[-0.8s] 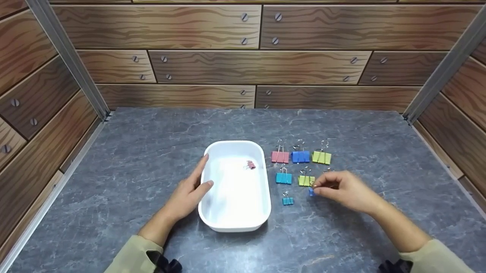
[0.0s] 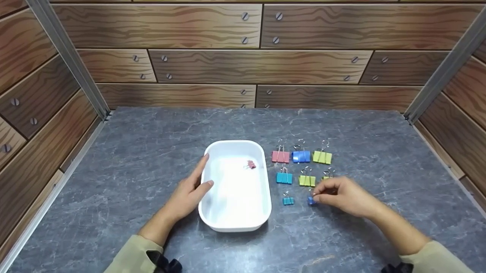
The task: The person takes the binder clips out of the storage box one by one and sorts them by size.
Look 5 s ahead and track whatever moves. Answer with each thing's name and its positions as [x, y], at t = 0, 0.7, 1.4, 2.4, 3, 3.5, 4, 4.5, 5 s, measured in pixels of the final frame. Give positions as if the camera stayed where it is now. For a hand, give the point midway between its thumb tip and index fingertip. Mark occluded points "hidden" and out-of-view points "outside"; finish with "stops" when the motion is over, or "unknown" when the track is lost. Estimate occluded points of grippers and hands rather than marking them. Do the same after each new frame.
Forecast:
right hand: [318, 201] [316, 199] [304, 171] [249, 161] [250, 165] [251, 167] stops

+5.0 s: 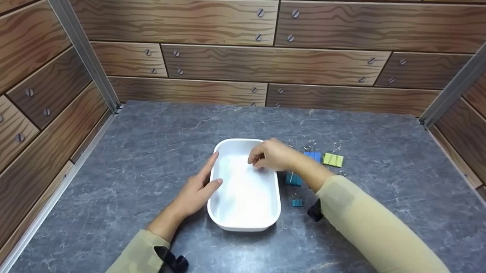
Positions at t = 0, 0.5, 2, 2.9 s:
small pink binder clip: [256, 165] [251, 162] [331, 192] [341, 208]
right hand: [259, 169] [252, 163] [336, 189] [344, 202]

